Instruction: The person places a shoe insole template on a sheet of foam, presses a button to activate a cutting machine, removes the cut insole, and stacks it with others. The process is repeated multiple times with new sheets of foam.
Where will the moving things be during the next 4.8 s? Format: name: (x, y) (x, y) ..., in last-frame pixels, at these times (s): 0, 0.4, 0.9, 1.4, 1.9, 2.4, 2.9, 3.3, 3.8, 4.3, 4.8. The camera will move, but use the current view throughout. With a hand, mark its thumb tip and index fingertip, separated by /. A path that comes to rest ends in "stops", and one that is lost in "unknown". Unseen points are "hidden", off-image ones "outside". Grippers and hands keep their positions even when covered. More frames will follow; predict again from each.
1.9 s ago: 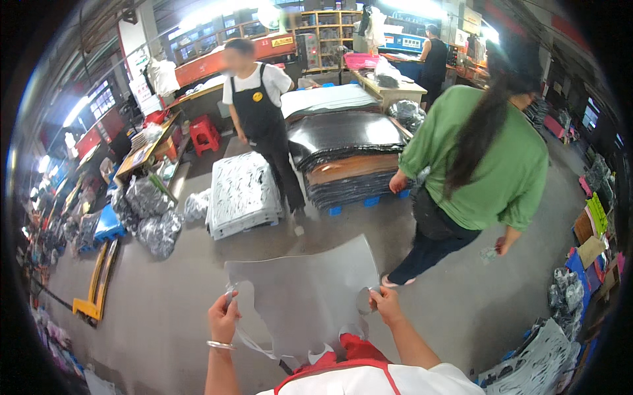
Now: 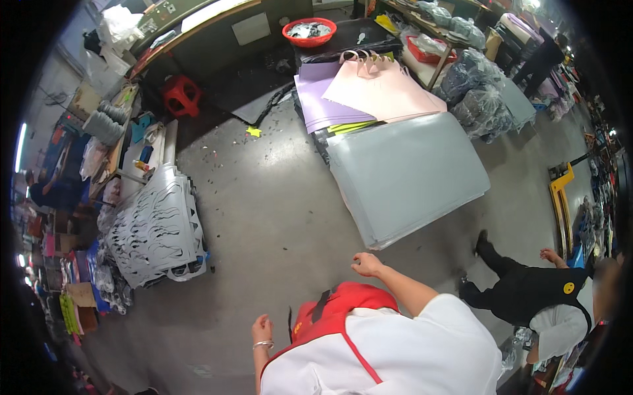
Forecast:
left hand: (272, 323)/(271, 319) (238, 261)/(239, 259) (207, 192)/(210, 192) (186, 174)/(188, 175) (173, 143)/(175, 144) (171, 126)/(173, 127) (149, 68)/(149, 66) (156, 57)/(157, 59) (155, 48)/(156, 47) (174, 43)/(174, 48) (163, 53)/(167, 53)
right hand: (350, 269)/(353, 261) (306, 226)/(311, 220) (280, 162)/(288, 162) (245, 129)/(251, 131) (227, 108)/(234, 109) (183, 57)/(183, 56) (172, 41)/(175, 36) (167, 41)/(173, 39) (167, 39)/(169, 35) (166, 51)/(166, 54) (167, 51)/(167, 53)

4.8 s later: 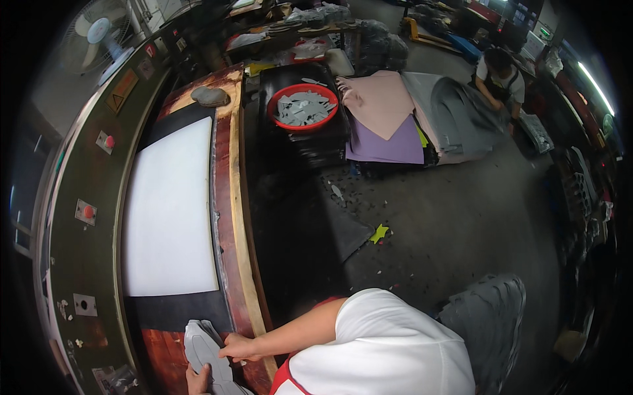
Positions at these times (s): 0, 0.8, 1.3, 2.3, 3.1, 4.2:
stack of light gray cut insoles: (210, 357) outside (202, 366) outside outside outside
left hand: (207, 365)/(201, 358) outside (233, 364)/(202, 382) outside outside outside
right hand: (217, 354)/(225, 356) outside/(179, 380) (224, 356)/(212, 353) outside outside outside

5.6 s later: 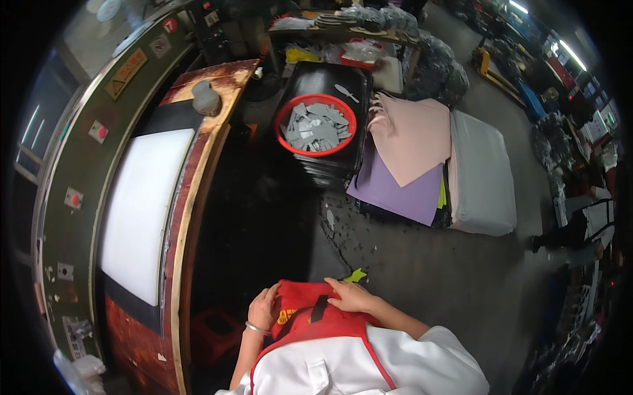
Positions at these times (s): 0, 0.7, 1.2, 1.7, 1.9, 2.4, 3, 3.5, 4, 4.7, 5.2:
dark gray insole template stack: (206, 98) (206, 98) (206, 98) (206, 98) (206, 98) (206, 98) (199, 98) (203, 104) (167, 163) (126, 313) outside
left hand: (280, 298)/(280, 286) (237, 149)/(238, 136) (314, 198)/(321, 199) (284, 207)/(286, 203) (267, 205)/(271, 197) (214, 193)/(210, 182) (209, 172)/(208, 171) (212, 164)/(211, 166) (212, 204)/(213, 207) outside unknown
right hand: (328, 301)/(326, 278) (316, 224)/(319, 211) (319, 227)/(321, 223) (328, 232)/(330, 235) (329, 218)/(334, 213) (267, 114)/(267, 113) (209, 103)/(207, 91) (212, 128)/(206, 106) (177, 150)/(174, 127) (131, 272)/(128, 283) outside

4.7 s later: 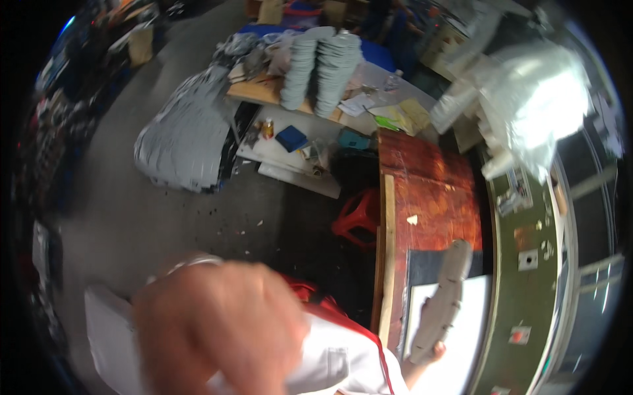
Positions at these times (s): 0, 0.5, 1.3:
dark gray insole template stack: (442, 301) (294, 153) (255, 60)
left hand: outside (62, 198)/(57, 214) (184, 106)/(188, 104)
right hand: (432, 341)/(444, 312) (310, 174)/(311, 156) (249, 73)/(260, 61)

